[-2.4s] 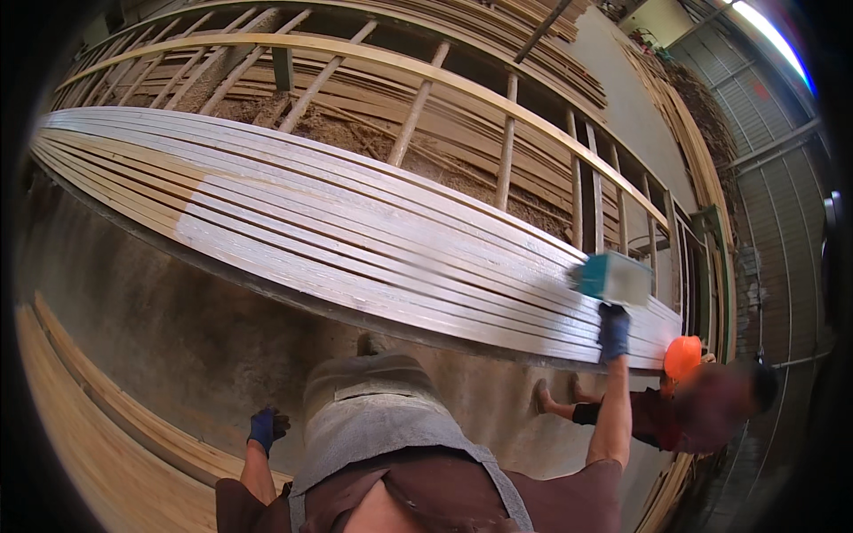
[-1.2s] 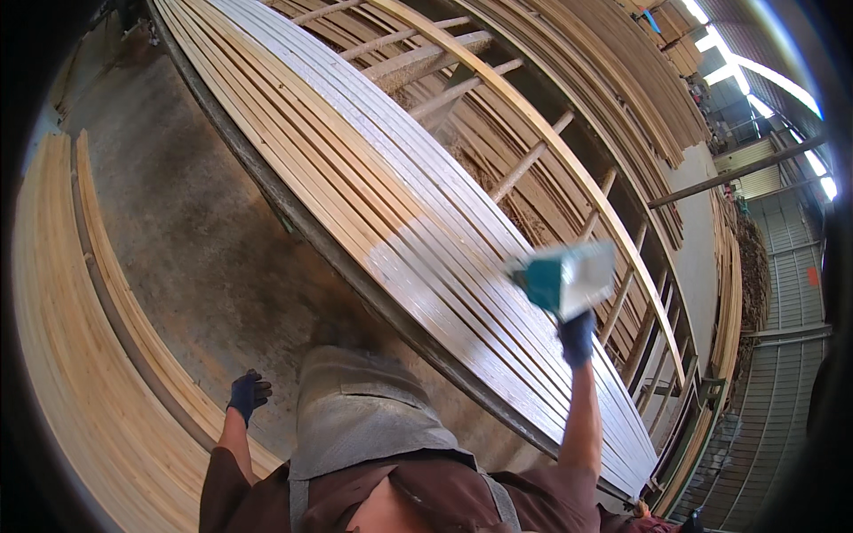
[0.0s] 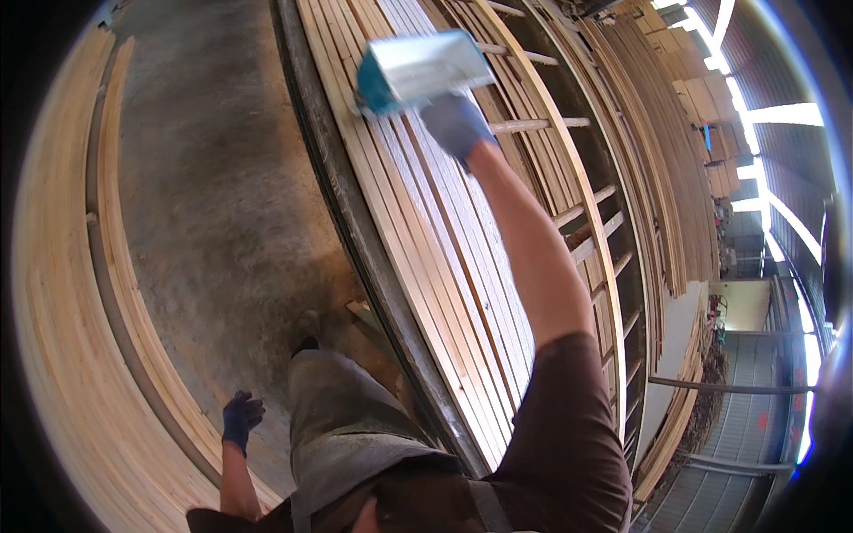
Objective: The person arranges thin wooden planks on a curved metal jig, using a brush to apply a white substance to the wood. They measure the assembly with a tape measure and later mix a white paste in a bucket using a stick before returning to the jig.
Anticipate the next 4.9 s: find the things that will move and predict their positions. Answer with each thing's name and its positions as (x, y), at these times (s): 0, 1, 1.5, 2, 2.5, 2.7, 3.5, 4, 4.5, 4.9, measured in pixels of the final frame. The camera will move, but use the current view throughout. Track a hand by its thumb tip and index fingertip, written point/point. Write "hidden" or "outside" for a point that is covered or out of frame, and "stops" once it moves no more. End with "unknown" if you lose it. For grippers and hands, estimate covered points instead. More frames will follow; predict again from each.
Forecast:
teal box-shaped glue applicator: (420, 72) (540, 493) (508, 422) (353, 32) outside (399, 123) outside outside outside outside
left hand: (242, 395)/(252, 397) (267, 406)/(269, 408) (217, 385)/(223, 390) (163, 262)/(170, 271) (158, 149)/(161, 160) (160, 135)/(161, 148) (159, 94)/(158, 104) (163, 43)/(168, 50) (157, 46)/(158, 56) (182, 42)/(182, 50)
right hand: (427, 114)/(426, 113) (532, 511)/(532, 502) (500, 446)/(505, 436) (357, 59)/(362, 64) (320, 4)/(319, 13) (417, 132)/(407, 134) outside outside outside outside

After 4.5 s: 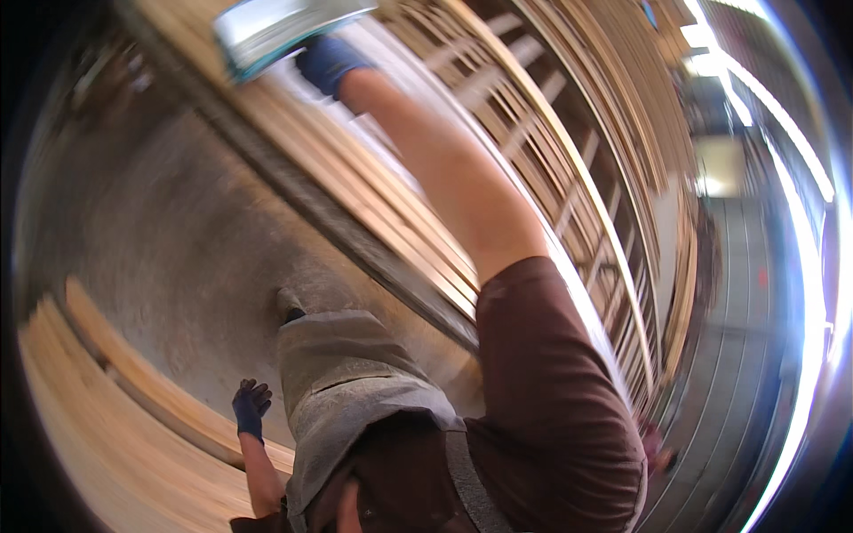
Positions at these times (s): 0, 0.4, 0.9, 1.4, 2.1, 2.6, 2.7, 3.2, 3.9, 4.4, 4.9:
teal box-shaped glue applicator: (287, 29) (480, 274) (568, 380) (451, 206) outside (380, 61) (404, 90) outside hidden outside outside
left hand: (245, 377)/(256, 377) (276, 348)/(281, 349) (286, 371)/(291, 374) (210, 346)/(220, 350) (122, 222)/(131, 226) (97, 239)/(102, 247) (96, 217)/(101, 224) (100, 204)/(105, 209) (74, 158)/(80, 160) (89, 172)/(96, 175) (76, 189)/(81, 194)
right hand: (310, 58)/(309, 53) (494, 307)/(493, 304) (564, 399)/(567, 392) (460, 243)/(459, 231) outside (359, 90)/(365, 87) (387, 116)/(395, 116) outside unknown

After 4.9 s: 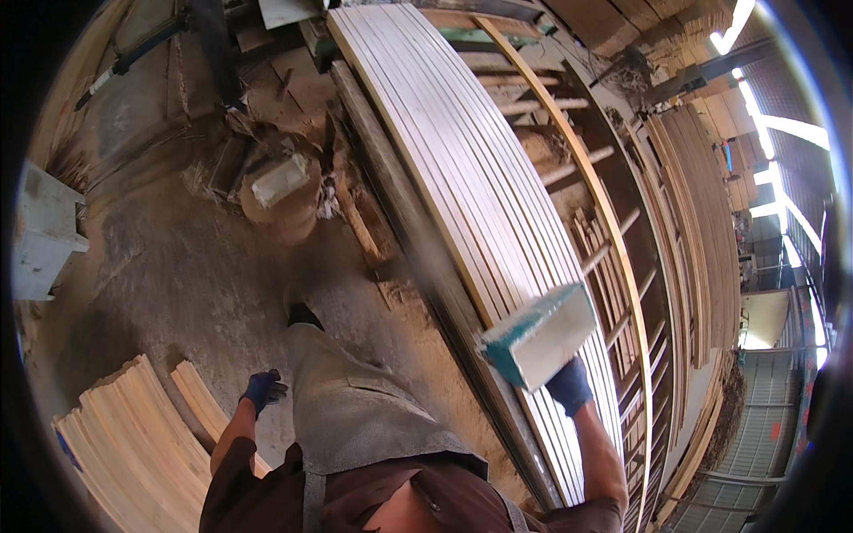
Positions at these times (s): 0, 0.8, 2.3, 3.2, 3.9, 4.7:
teal box-shaped glue applicator: (540, 336) (301, 158) (321, 147) hidden hidden hidden
bundle of long glued wooden planks: (522, 187) (522, 187) (522, 187) (569, 167) (623, 203) (606, 208)
left hand: (273, 371)/(280, 377) (221, 358)/(231, 363) (275, 190)/(279, 198) (523, 112)/(509, 118) (561, 101)/(562, 118) (543, 123)/(542, 134)
right hand: (540, 363)/(539, 352) (315, 181)/(312, 176) (572, 271)/(566, 270) (576, 213)/(560, 221) (606, 197)/(600, 193) (584, 211)/(578, 208)

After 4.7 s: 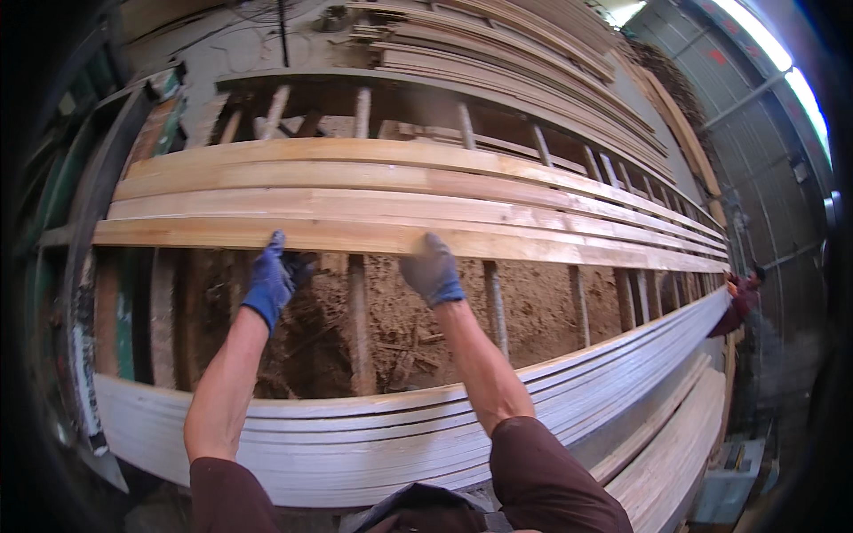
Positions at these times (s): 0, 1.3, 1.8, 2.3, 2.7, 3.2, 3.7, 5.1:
bundle of long glued wooden planks: (440, 213) (517, 186) stops
bundle of long glued wooden planks: (426, 416) (426, 416) (397, 397) (402, 386) (387, 256) (369, 195) (345, 226) (486, 221)
bundle of long glued wooden planks: (420, 466) (420, 466) (420, 466) (420, 466) (420, 466) (420, 466) (420, 466) (355, 402)
left hand: (274, 234)/(289, 237) (197, 455)/(194, 437) (274, 451)/(254, 445) (298, 439)/(276, 438) (287, 291)/(274, 289) (297, 224)/(282, 228) (255, 338)/(239, 335) (331, 441)/(341, 440)
right hand: (422, 238)/(412, 234) (445, 250)/(443, 246) (480, 434)/(478, 426) (453, 415)/(462, 412) (435, 304)/(444, 308) (426, 202)/(413, 201) (432, 257)/(422, 255) (447, 315)/(449, 313)

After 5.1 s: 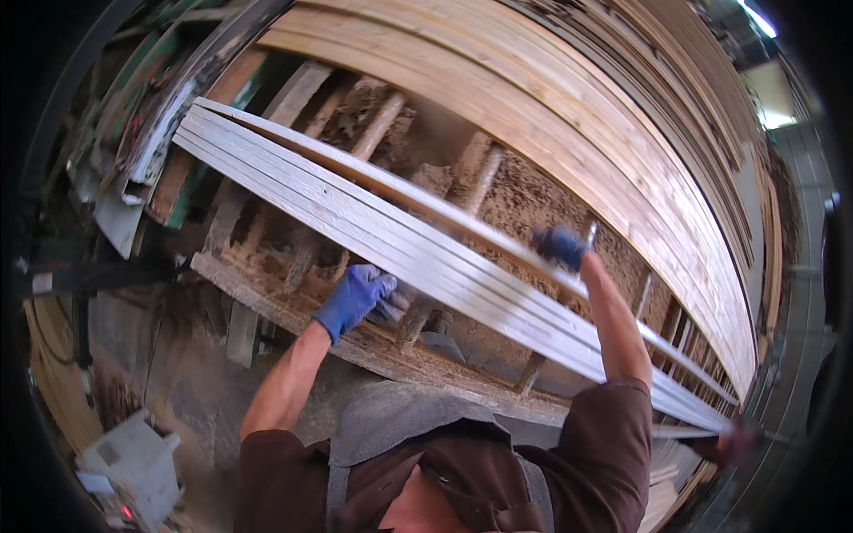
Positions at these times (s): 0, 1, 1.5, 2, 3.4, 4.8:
bundle of long glued wooden planks: (433, 260) (535, 255) (541, 254) (447, 282) (447, 234) (305, 169)
left hand: (394, 280)/(400, 288) (333, 155)/(372, 153) (330, 154)/(363, 155) (318, 246)/(339, 243) (403, 253)/(414, 263) (339, 305)/(317, 283)
right hand: (541, 239)/(540, 241) (523, 273)/(527, 257) (531, 269)/(533, 254) (526, 338)/(515, 319) (527, 316)/(519, 324) (502, 84)/(517, 75)

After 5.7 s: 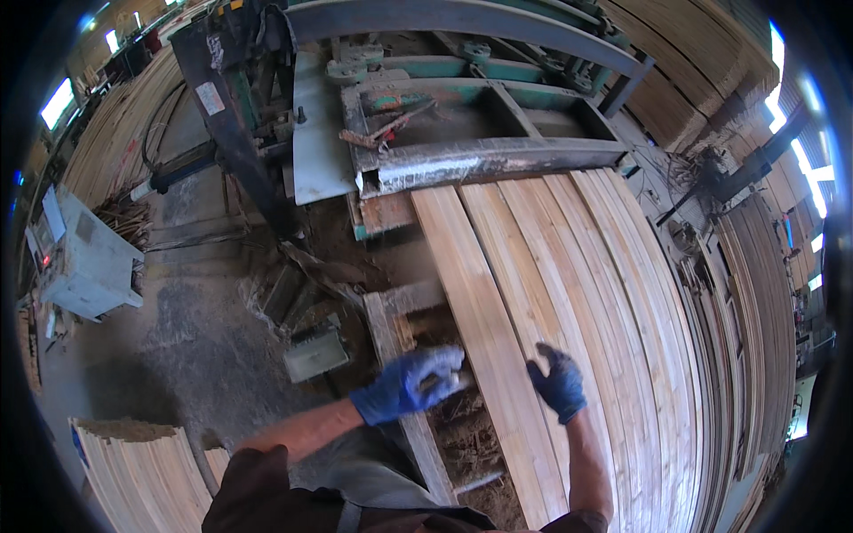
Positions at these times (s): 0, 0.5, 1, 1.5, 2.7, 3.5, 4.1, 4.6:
small tape measure with yellow blade: (388, 136) (388, 136) (466, 104) (477, 111) (524, 524) outside outside outside
left hand: (455, 378)/(459, 352) (441, 125)/(437, 117) (447, 117)/(435, 102) (452, 131)/(445, 120) (507, 498)/(503, 492) outside outside (545, 498)/(531, 515)
right hand: (532, 365)/(544, 346) (474, 415)/(486, 411) (479, 412)/(484, 411) (486, 404)/(493, 401) (492, 510)/(521, 498) outside outside outside

